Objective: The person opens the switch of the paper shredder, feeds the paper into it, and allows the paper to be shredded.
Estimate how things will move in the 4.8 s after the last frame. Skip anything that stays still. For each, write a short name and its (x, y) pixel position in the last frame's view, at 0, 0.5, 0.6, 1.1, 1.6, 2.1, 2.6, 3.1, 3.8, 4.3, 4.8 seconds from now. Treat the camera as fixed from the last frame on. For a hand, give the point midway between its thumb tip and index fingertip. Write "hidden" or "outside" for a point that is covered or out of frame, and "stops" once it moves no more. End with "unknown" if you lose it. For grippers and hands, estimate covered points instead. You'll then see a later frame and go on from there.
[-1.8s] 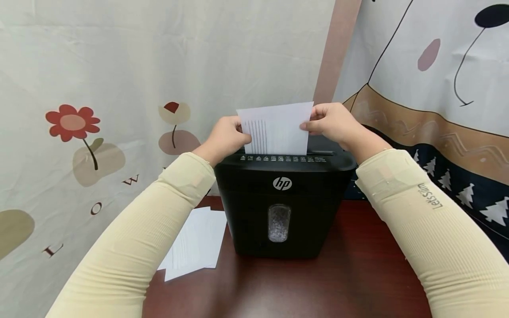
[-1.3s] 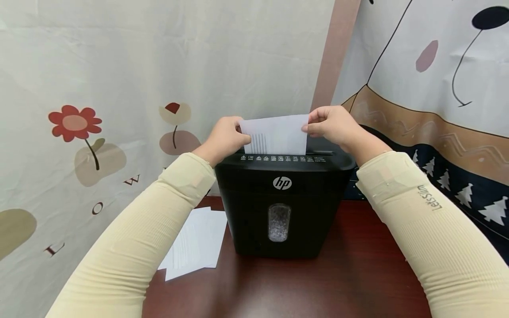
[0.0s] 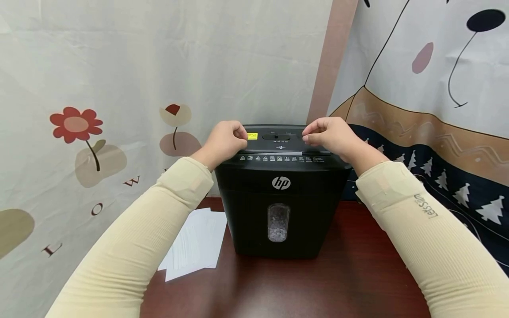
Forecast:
left hand: (237, 142) (228, 139) (225, 138) (203, 143) (186, 155) (174, 170) (167, 188) (155, 211) (147, 249) (151, 269) (156, 276)
right hand: (297, 137) (306, 138) (306, 139) (311, 146) (316, 155) (322, 164) (326, 167) stops

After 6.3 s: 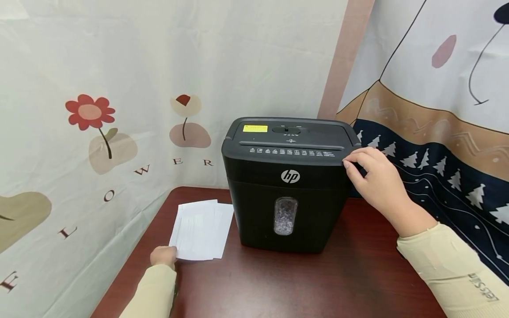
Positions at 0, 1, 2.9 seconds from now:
white printed paper sheet: (196, 231) (185, 225) hidden
left hand: (164, 253) (147, 244) unknown

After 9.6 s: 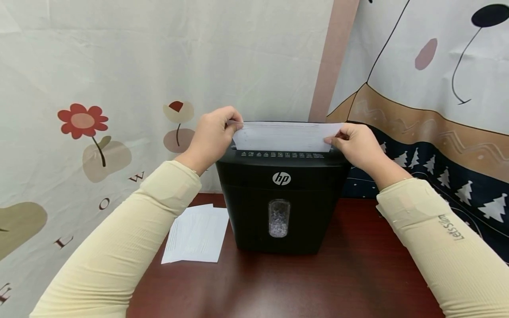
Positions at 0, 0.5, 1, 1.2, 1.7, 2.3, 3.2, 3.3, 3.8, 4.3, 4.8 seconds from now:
left hand: (234, 126) (233, 126) (234, 124) (234, 124) (234, 129) (234, 140) (228, 142) (226, 142) (212, 141) (192, 148) (173, 164)
right hand: (323, 143) (321, 143) (319, 141) (319, 142) (316, 142) (315, 144) (315, 147) (315, 147) (318, 153) (323, 157) (326, 162)

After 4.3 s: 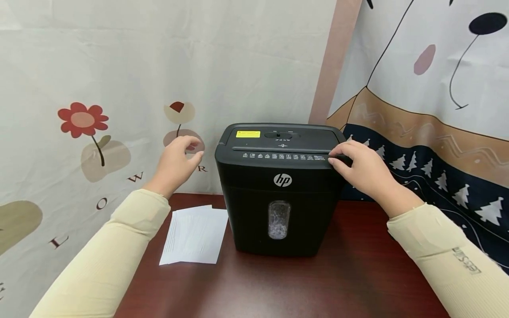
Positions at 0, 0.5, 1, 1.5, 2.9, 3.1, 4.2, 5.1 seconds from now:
left hand: (194, 148) (174, 164) (159, 186) (159, 210) (171, 252) (173, 254) stops
right hand: (324, 159) (327, 164) (330, 168) stops

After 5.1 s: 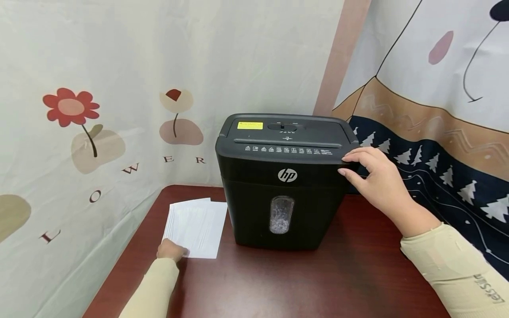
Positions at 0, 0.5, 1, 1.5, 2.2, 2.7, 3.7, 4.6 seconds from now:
white paper sheet: (200, 230) (200, 230) (201, 230) (200, 229) (197, 229) (191, 223) (172, 202) hidden
left hand: (170, 251) (167, 252) (165, 250) (163, 244) (159, 238) (153, 234) (127, 227) unknown

